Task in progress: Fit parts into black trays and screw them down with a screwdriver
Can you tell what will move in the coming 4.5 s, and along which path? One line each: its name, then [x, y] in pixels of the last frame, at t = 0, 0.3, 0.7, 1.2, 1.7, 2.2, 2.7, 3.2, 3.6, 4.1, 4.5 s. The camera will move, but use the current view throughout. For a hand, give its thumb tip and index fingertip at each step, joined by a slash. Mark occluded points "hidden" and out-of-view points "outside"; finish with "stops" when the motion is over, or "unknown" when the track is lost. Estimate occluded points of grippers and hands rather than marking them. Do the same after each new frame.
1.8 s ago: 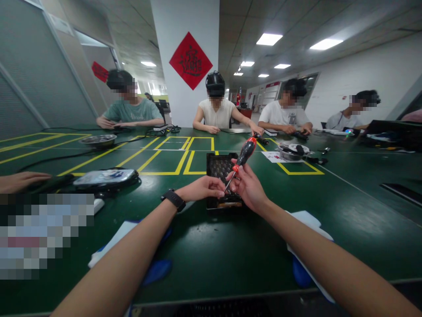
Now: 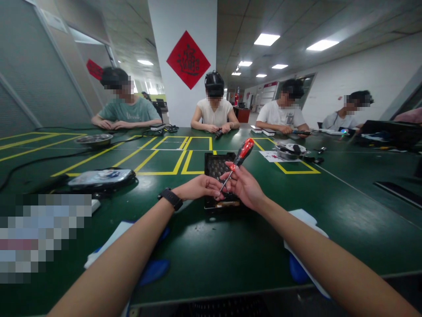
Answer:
red and black screwdriver: [239, 160] [239, 160] [237, 161] [240, 158] [240, 159] [240, 160] [254, 164] stops
left hand: [221, 196]/[225, 193] [222, 198]/[222, 195] [221, 196]/[224, 197] [223, 196]/[220, 193] [222, 194]/[223, 195] [224, 191]/[225, 194] [211, 177]/[208, 180] [211, 179]/[210, 183] [215, 181]/[214, 178] [219, 181]/[215, 180] [216, 176]/[215, 180]
right hand: [237, 168]/[229, 164] [237, 168]/[228, 163] [236, 170]/[227, 165] [237, 169]/[228, 163] [238, 169]/[230, 164] [240, 167]/[232, 165] [243, 166]/[243, 164] [241, 168]/[240, 166] [246, 163]/[244, 165] [247, 163]/[244, 167] [250, 160]/[246, 164]

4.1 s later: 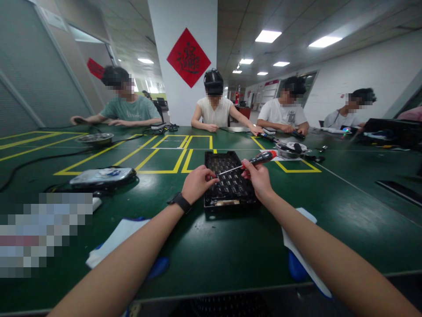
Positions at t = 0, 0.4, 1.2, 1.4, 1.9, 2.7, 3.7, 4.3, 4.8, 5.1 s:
red and black screwdriver: [254, 162] [256, 161] [251, 160] [249, 160] [249, 158] [257, 157] [255, 156] [255, 157] [259, 156] [270, 161]
left hand: [218, 180]/[214, 179] [215, 175]/[215, 179] [215, 175]/[214, 182] [215, 175]/[213, 182] [215, 174]/[213, 181] [232, 180]/[230, 191] [231, 177]/[234, 193] [231, 176]/[233, 192] [229, 176]/[232, 192] [214, 175]/[211, 176]
right hand: [246, 161]/[244, 166] [249, 159]/[245, 162] [243, 163]/[241, 161] [238, 166]/[238, 160] [240, 164]/[239, 158] [253, 159]/[249, 163] [249, 162]/[245, 163] [249, 161]/[245, 163] [255, 159]/[250, 161] [269, 159]/[263, 163]

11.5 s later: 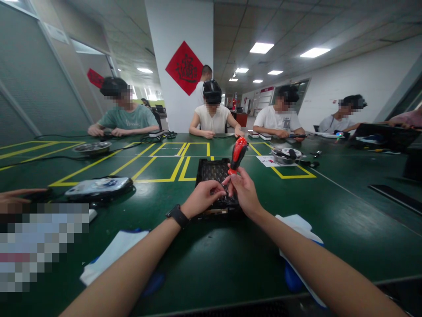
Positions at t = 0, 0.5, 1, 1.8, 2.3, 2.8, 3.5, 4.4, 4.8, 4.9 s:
red and black screwdriver: [235, 162] [238, 163] [239, 162] [240, 162] [239, 163] [239, 162] [261, 169] [243, 175] [249, 173] [249, 173]
left hand: [226, 195]/[224, 195] [224, 193]/[229, 196] [226, 197]/[225, 195] [226, 194]/[228, 193] [226, 197]/[229, 197] [226, 197]/[227, 196] [217, 187]/[222, 185] [216, 188]/[219, 189] [218, 191]/[216, 186] [218, 192]/[216, 188]
right hand: [235, 175]/[230, 167] [234, 175]/[228, 168] [234, 175]/[228, 169] [237, 173]/[231, 166] [237, 173]/[232, 167] [238, 174]/[232, 167] [251, 167]/[251, 165] [234, 177]/[235, 174] [246, 170]/[245, 170] [247, 169]/[246, 170]

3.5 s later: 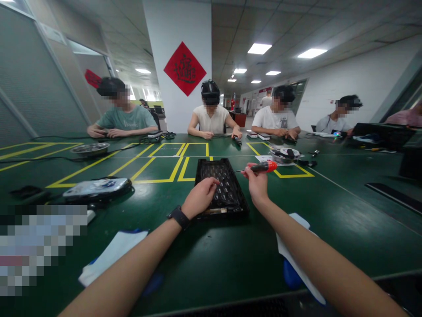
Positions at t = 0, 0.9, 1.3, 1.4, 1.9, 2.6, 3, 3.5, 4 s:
red and black screwdriver: [259, 168] [242, 174] [248, 173] [248, 173] [247, 171] stops
right hand: [249, 166]/[250, 164] [233, 177]/[234, 174] [244, 169]/[244, 170] [246, 169]/[245, 170] [247, 166]/[243, 170] [237, 171]/[242, 167] [233, 175]/[238, 168] stops

